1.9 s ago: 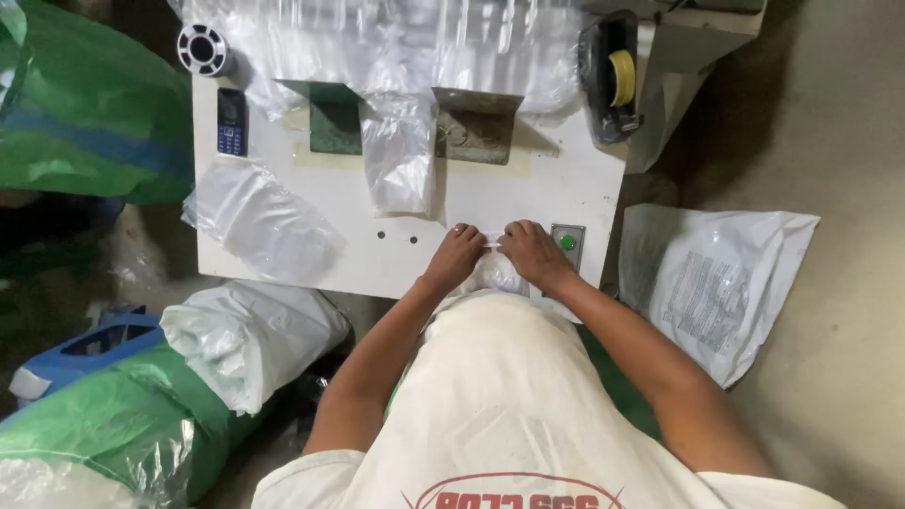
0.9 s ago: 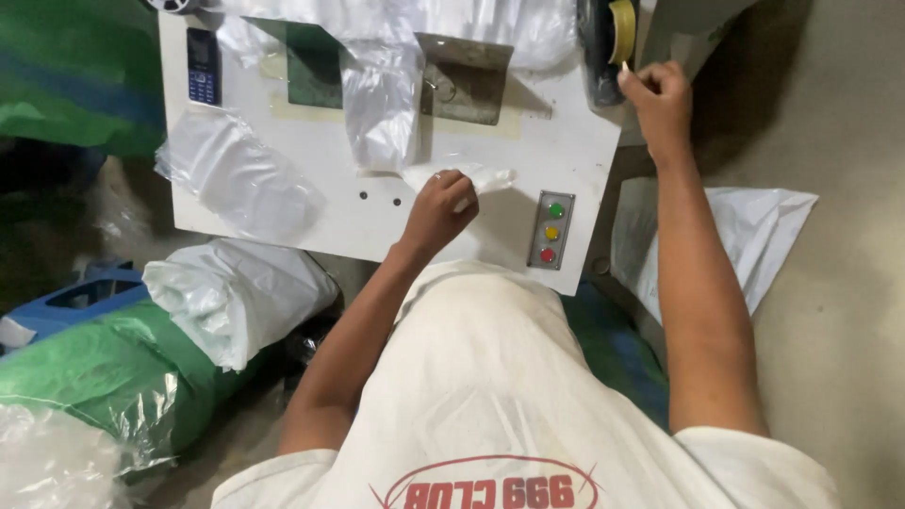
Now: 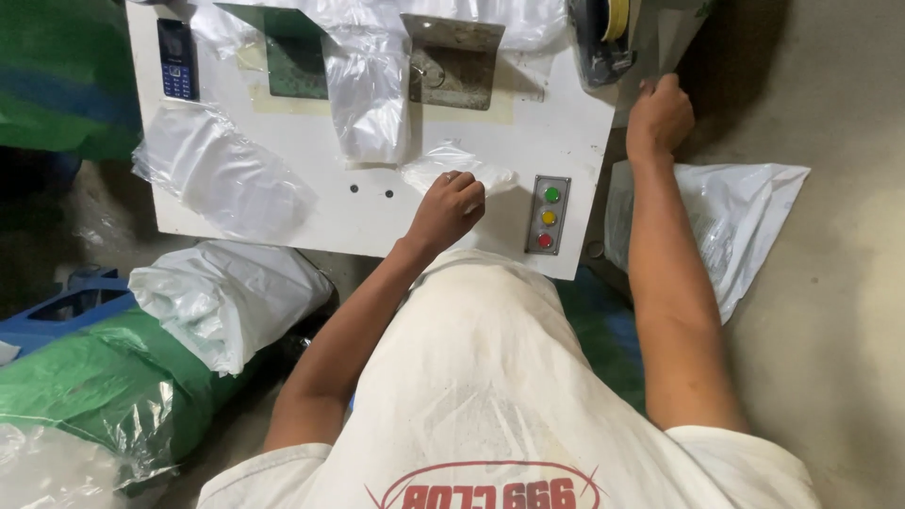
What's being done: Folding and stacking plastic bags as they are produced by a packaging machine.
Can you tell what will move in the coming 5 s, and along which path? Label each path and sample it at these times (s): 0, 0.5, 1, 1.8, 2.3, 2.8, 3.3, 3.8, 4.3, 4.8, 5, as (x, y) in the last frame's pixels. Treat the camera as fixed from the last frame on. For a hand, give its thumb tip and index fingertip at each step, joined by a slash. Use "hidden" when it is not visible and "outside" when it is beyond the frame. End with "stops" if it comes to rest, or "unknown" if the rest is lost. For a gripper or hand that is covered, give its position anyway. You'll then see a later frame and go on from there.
folded packet of clear plastic bags: (458, 174) (467, 167) (388, 109) (367, 86) stops
bundle of clear plastic bags: hidden hidden outside outside outside (594, 91) (550, 264) (524, 236) (435, 210) (438, 158) (420, 164)
bundle of clear plastic bags: hidden hidden outside outside outside (468, 155) (457, 140) stops
single clear plastic bag: hidden hidden hidden hidden hidden hidden hidden hidden hidden (165, 193) (225, 177)
left hand: (481, 203)/(476, 203) (489, 190)/(484, 183) (322, 86)/(325, 104) outside/(240, 0) (171, 10)/(153, 13) (454, 130)/(421, 115) (522, 264)/(506, 257) (499, 221)/(464, 200) (450, 207)/(445, 192) (270, 193)/(269, 197) (291, 196)/(284, 204)
right hand: (650, 84)/(654, 95) (496, 172)/(505, 189) (388, 75)/(404, 87) (546, 15)/(560, 24) (620, 39)/(669, 39) (592, 118)/(639, 78) (560, 253)/(553, 215) (536, 225)/(540, 213) (443, 238)/(447, 202) (445, 191)/(460, 152) (429, 188)/(444, 154)

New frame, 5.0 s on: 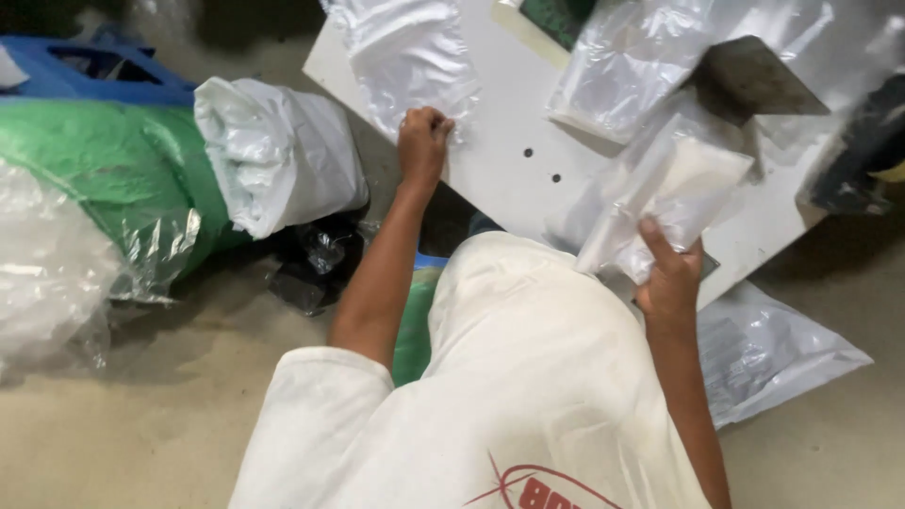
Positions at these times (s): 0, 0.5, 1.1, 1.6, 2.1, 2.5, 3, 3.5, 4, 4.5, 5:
bundle of clear plastic bags: (667, 201) (654, 191) (714, 220) (754, 262) (702, 281) (758, 279) (733, 320) (733, 320) (733, 320) (733, 320) (658, 285)
bundle of clear plastic bags: (629, 163) (629, 163) (629, 163) (629, 163) (629, 163) (629, 163) (629, 163) (660, 228) (609, 282) (662, 191) (725, 214)
single clear plastic bag: (410, 64) (428, 78) (483, 105) (582, 190) (632, 238) (686, 238) hidden hidden hidden hidden hidden
left hand: (453, 121)/(440, 124) (458, 117)/(446, 121) (503, 114)/(500, 121) (609, 168)/(596, 168) (633, 188)/(641, 194) (675, 231)/(674, 228) (625, 171)/(579, 139) (666, 255)/(641, 253) (637, 276)/(622, 238) (654, 219)/(588, 181) (577, 249)/(588, 235)
right hand: (646, 222)/(675, 198) (642, 202)/(674, 182) (663, 219)/(683, 207) (671, 238)/(691, 223) (636, 267)/(645, 237) (686, 257)/(676, 234) (694, 253)/(706, 238) (690, 245)/(681, 238) (655, 300)/(629, 289) (660, 235)/(676, 213) (711, 248)/(736, 241)

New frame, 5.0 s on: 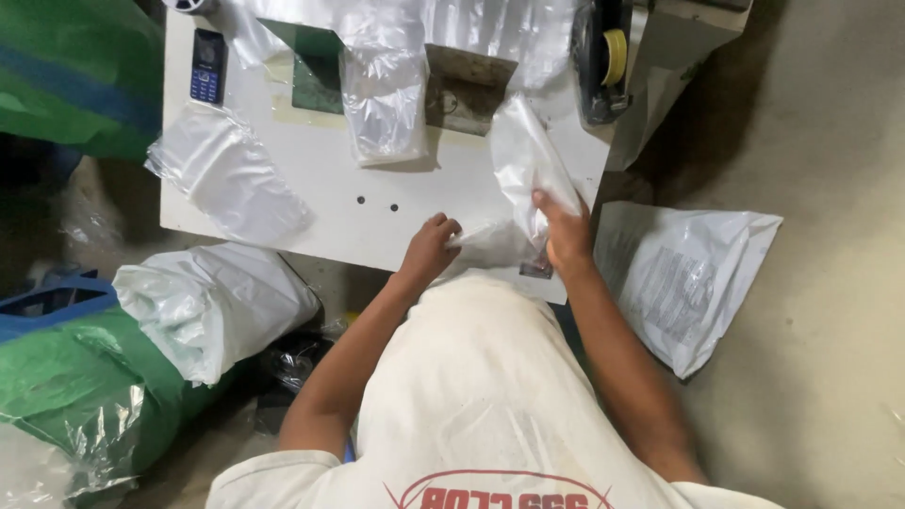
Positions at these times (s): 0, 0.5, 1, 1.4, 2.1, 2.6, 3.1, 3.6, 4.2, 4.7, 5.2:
bundle of clear plastic bags: (532, 163) (458, 225) (453, 227) (441, 240) (458, 211) (456, 210) (431, 238) (551, 221) (579, 217) (573, 247) (530, 234)
single clear plastic bag: (233, 177) (233, 177) (233, 177) (233, 177) (238, 170) (265, 179) (359, 226) (493, 235) (543, 233) (558, 239) (518, 225)
left hand: (457, 250)/(458, 234) (449, 240)/(445, 206) (446, 244)/(439, 205) (380, 221)/(383, 222) (270, 192)/(278, 209) (302, 195)/(305, 200) (410, 201)/(405, 203) (508, 206)/(506, 216) (524, 204)/(522, 213) (576, 221)/(567, 223) (529, 220)/(522, 221)
right hand: (528, 194)/(548, 178) (491, 216)/(500, 187) (444, 226)/(475, 214) (460, 243)/(465, 231) (467, 216)/(479, 214) (464, 213)/(475, 211) (448, 235)/(454, 219) (555, 232)/(566, 217) (593, 231)/(603, 224) (567, 245)/(572, 232) (534, 217)/(543, 241)

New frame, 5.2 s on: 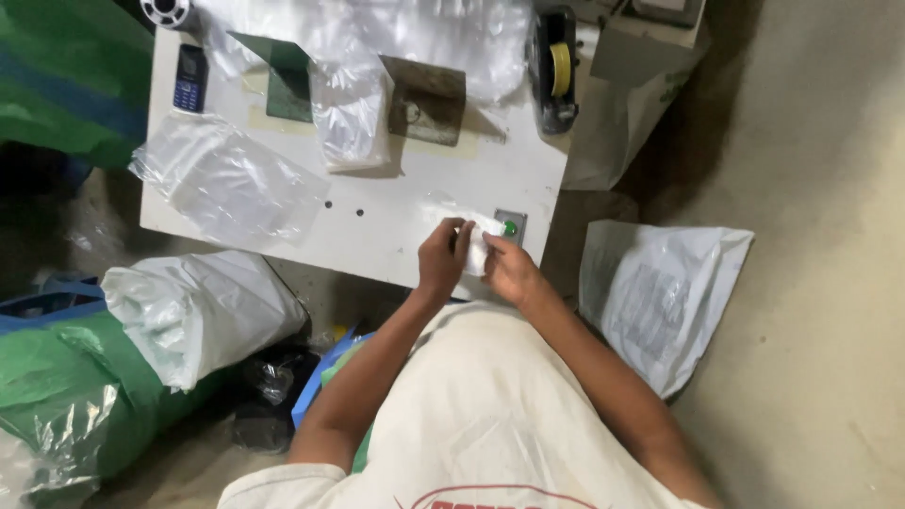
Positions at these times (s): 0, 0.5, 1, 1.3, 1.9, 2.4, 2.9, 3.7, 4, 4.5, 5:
folded packet of clear plastic bags: (353, 117) (353, 117) (353, 117) (353, 117) (353, 117) (353, 117) (353, 117) (353, 117) (353, 117) (353, 117) (332, 156)
stack of packed plastic bags: hidden hidden hidden hidden hidden hidden hidden hidden hidden (385, 150) (340, 184)
bundle of clear plastic bags: (474, 240) (426, 232) (424, 230) (431, 254) (433, 262) (432, 262) (409, 197) (417, 216) (404, 210) (369, 101) (327, 136)
left hand: (470, 226)/(466, 228) (446, 251)/(441, 217) (423, 230)/(414, 212) (426, 245)/(419, 233) (424, 246)/(422, 238) (428, 240)/(417, 240) (413, 210)/(410, 210) (441, 229)/(440, 229) (369, 166)/(369, 168) (370, 119)/(344, 117) (339, 166)/(323, 159)
right hand: (479, 224)/(486, 246) (449, 242)/(467, 223) (418, 268)/(418, 241) (431, 247)/(435, 202) (436, 245)/(441, 235) (436, 251)/(439, 237) (541, 93)/(548, 115) (450, 216)/(458, 234) (393, 189)/(408, 187) (365, 108)/(388, 124) (325, 167)/(333, 146)

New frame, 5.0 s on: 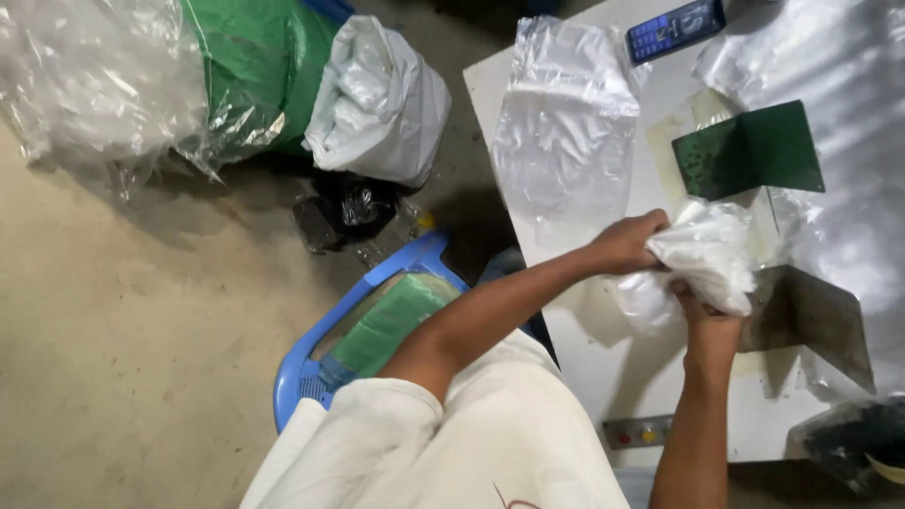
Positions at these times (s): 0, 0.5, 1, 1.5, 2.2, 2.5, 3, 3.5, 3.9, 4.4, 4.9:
folded packet of clear plastic bags: (686, 269) (393, 154) hidden hidden hidden hidden hidden hidden hidden hidden hidden
stack of packed plastic bags: (658, 294) (393, 180) hidden hidden hidden hidden hidden hidden hidden hidden hidden
bundle of clear plastic bags: (707, 252) (410, 134) hidden hidden hidden hidden hidden hidden hidden hidden hidden
bundle of clear plastic bags: hidden hidden hidden (695, 23) outside outside outside outside outside outside outside
bundle of clear plastic bags: hidden hidden hidden outside outside outside (633, 272) (676, 271) stops
left hand: (672, 271)/(666, 237) (400, 158)/(397, 127) (324, 65)/(321, 62) (446, 27)/(464, 48) outside (841, 32)/outside (671, 239)/(660, 210) (630, 438)/(601, 396) (609, 429)/(603, 392) (684, 379)/(662, 363) (569, 199)/(565, 183)
right hand: (675, 282)/(699, 264) (403, 158)/(435, 117) (363, 66)/(384, 26) (523, 172)/(529, 172) (826, 269)/(830, 281) (809, 413)/(821, 436) (758, 462)/(770, 487) (644, 446)/(686, 438) (693, 467)/(640, 409) (637, 404)/(658, 388) (664, 378)/(689, 373)

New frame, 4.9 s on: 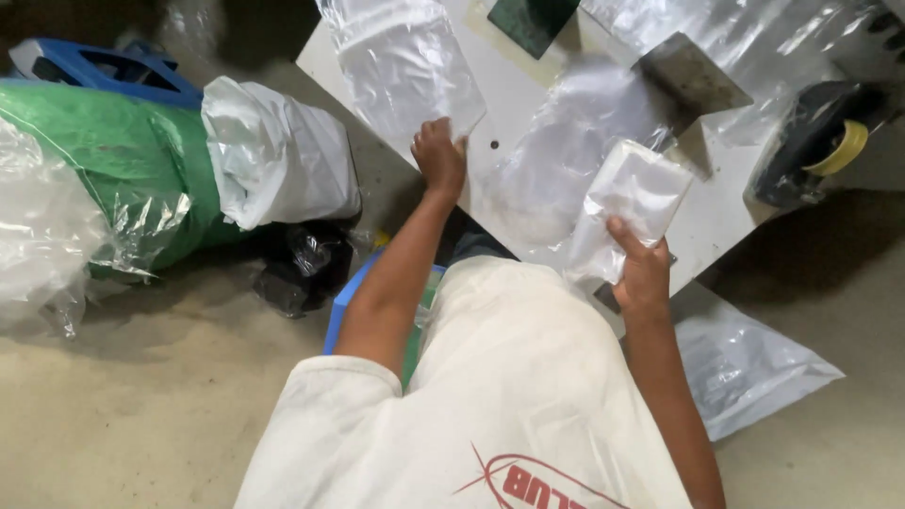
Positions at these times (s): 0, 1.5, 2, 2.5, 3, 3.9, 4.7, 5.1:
bundle of clear plastic bags: (629, 209) (386, 189) (561, 247) (477, 211) (477, 211) (477, 211) (591, 239) (575, 228)
bundle of clear plastic bags: (566, 156) (566, 156) (566, 156) (589, 127) (590, 175) (607, 255) (700, 207) (687, 198)
left hand: (462, 137)/(449, 126) (571, 163)/(572, 159) (601, 197)/(606, 192) (560, 150)/(541, 160) (565, 200)/(570, 183) (561, 225)/(553, 205) (558, 216)/(558, 212) (549, 190)/(538, 178)
right hand: (608, 219)/(631, 206) (589, 193)/(574, 179) (592, 232)/(593, 227) (599, 170)/(604, 174) (621, 222)/(604, 180) (647, 251)/(606, 239) (680, 223)/(701, 223) (669, 223)/(678, 212)

